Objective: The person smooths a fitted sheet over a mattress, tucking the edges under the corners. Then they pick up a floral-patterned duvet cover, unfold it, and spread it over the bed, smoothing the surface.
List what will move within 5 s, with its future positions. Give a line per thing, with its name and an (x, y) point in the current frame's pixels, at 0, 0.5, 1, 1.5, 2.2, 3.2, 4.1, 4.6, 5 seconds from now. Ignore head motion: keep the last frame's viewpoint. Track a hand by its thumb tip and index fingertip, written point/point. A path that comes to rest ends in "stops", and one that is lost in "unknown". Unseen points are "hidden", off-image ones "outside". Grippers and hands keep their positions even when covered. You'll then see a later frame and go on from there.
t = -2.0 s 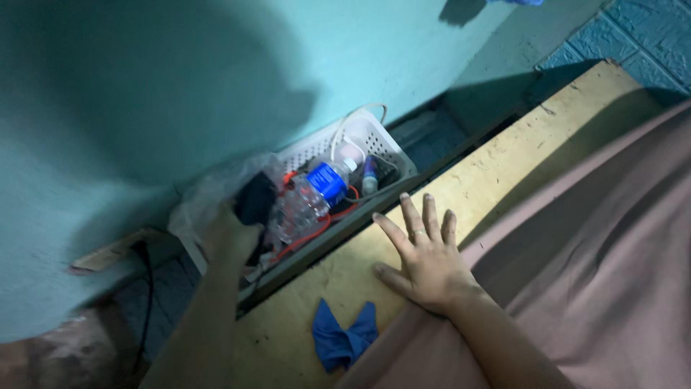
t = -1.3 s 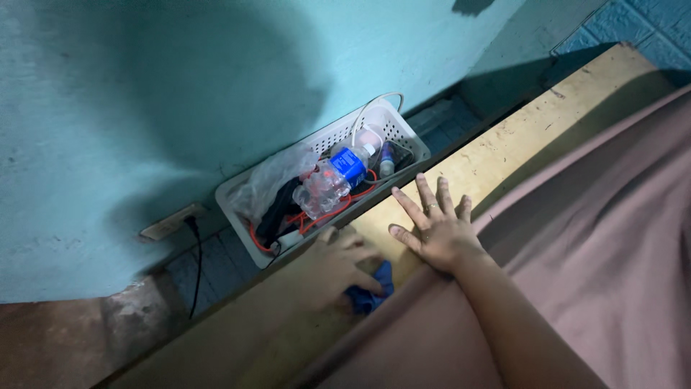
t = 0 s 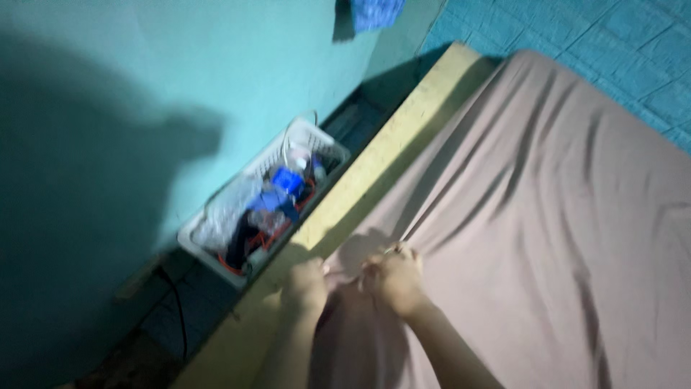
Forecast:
pink fitted sheet: (529, 238) (551, 258) (524, 264) (514, 255) (542, 259) (531, 263) (547, 281) (580, 322) (562, 346)
left hand: (325, 266)/(323, 270) (324, 271)/(322, 264) (371, 253)/(378, 216) (348, 280)/(335, 243) (303, 281)/(307, 289) (324, 251)/(319, 271) (338, 296)/(339, 274) (410, 360)/(422, 321) (318, 382)/(314, 343)
right hand: (366, 276)/(363, 268) (470, 287)/(514, 264) (439, 289)/(472, 264) (412, 309)/(449, 281) (432, 312)/(429, 305) (414, 295)/(411, 293) (411, 346)/(414, 328) outside outside

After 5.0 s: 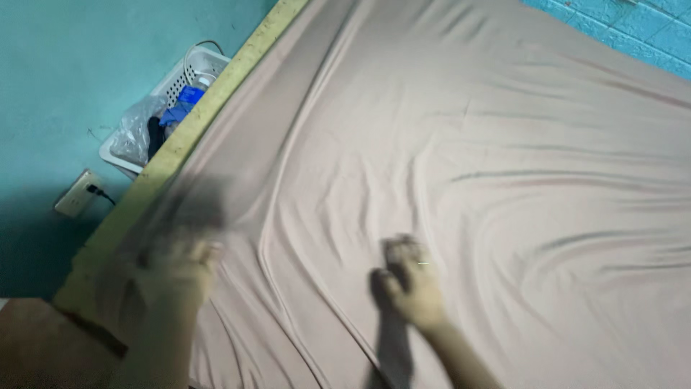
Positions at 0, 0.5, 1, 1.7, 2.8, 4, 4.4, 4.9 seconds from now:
pink fitted sheet: (421, 194) (423, 212) (442, 230) (442, 231) (391, 207) (383, 205) (386, 222) (435, 241)
left hand: (223, 260)/(221, 235) (314, 268)/(308, 233) (263, 250)/(249, 219) (322, 278)/(326, 242) (197, 256)/(158, 250) (146, 251)/(141, 253) (129, 254)/(119, 249) (362, 322)/(376, 293)
right hand: (386, 275)/(397, 245) (348, 376)/(342, 344) (370, 333)/(386, 294) (336, 358)/(355, 319) (242, 335)/(230, 320) (205, 307)/(202, 295) (193, 343)/(191, 314) (329, 388)/(325, 379)

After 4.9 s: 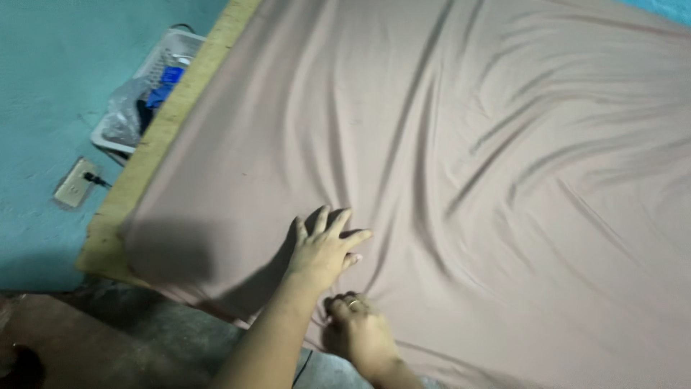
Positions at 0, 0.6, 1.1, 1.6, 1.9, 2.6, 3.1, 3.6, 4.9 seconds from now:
pink fitted sheet: (421, 173) (428, 199) (456, 199) (461, 243) (472, 236) (508, 227) (561, 248) (580, 235) (568, 250)
left hand: (357, 260)/(368, 231) (399, 295)/(401, 291) (385, 336)/(385, 338) (462, 372)/(480, 353) (457, 358)/(463, 365) (511, 380)/(535, 357) outside/(543, 353) outside/(572, 358) (540, 385)/(598, 359)
right hand: (334, 327)/(329, 318) (455, 355)/(460, 338) outside outside outside outside (604, 387)/outside outside outside

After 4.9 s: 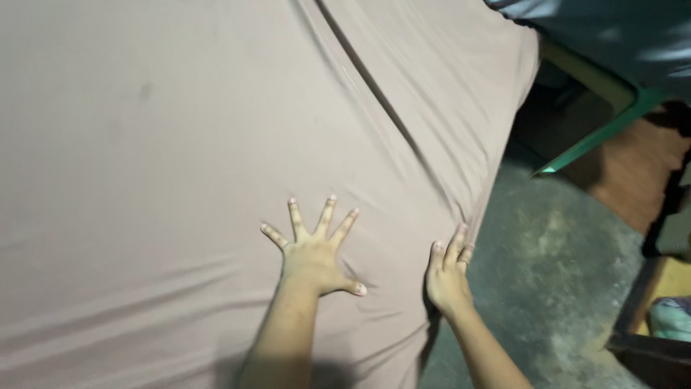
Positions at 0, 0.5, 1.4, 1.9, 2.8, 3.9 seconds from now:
pink fitted sheet: (243, 184) (233, 158) (349, 10) (357, 13) (363, 37) (375, 28)
left hand: (362, 307)/(356, 218) (379, 298)/(385, 235) (506, 137)/(503, 98) (489, 107)/(475, 63) (511, 80)/(506, 63) (516, 82)/(522, 36)
right hand: (435, 249)/(458, 234) (442, 273)/(443, 279) (569, 164)/(567, 166) (512, 104)/(531, 116) (520, 88)/(517, 92) (519, 65)/(516, 66)

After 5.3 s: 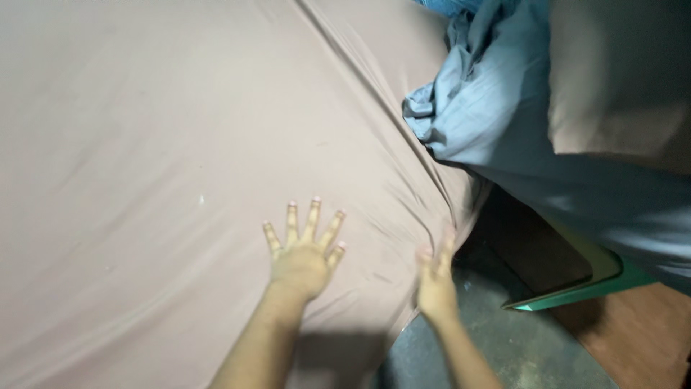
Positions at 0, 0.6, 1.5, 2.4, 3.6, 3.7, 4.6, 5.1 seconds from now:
pink fitted sheet: (221, 189) (190, 197) (155, 239) (103, 288) (54, 351) (48, 359) outside outside
left hand: (342, 244)/(341, 208) (328, 278)/(338, 237) (320, 327)/(341, 290) (294, 375)/(315, 332) outside outside outside outside
right hand: (415, 250)/(441, 228) (379, 263)/(418, 241) (343, 325)/(348, 326) outside outside outside outside outside

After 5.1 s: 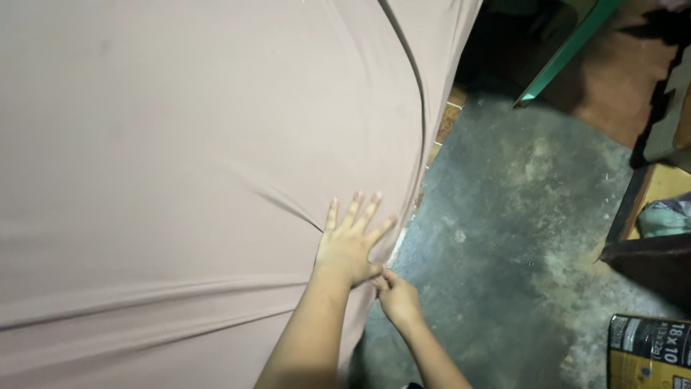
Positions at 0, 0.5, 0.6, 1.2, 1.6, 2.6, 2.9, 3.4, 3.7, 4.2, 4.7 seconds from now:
pink fitted sheet: (211, 178) (210, 208) (217, 211) (218, 242) (219, 249) (140, 305) (104, 365) (87, 346) (77, 362) outside outside
left hand: (382, 268)/(393, 214) (388, 290)/(396, 237) (391, 299)/(398, 244) (377, 305)/(386, 258) (380, 314)/(386, 261) outside/(343, 381) outside outside outside outside outside
right hand: (375, 280)/(378, 278) (379, 319)/(378, 322) (400, 340)/(407, 350) (359, 312)/(366, 299) (365, 326)/(371, 328) (358, 376)/(364, 371) outside outside outside outside outside

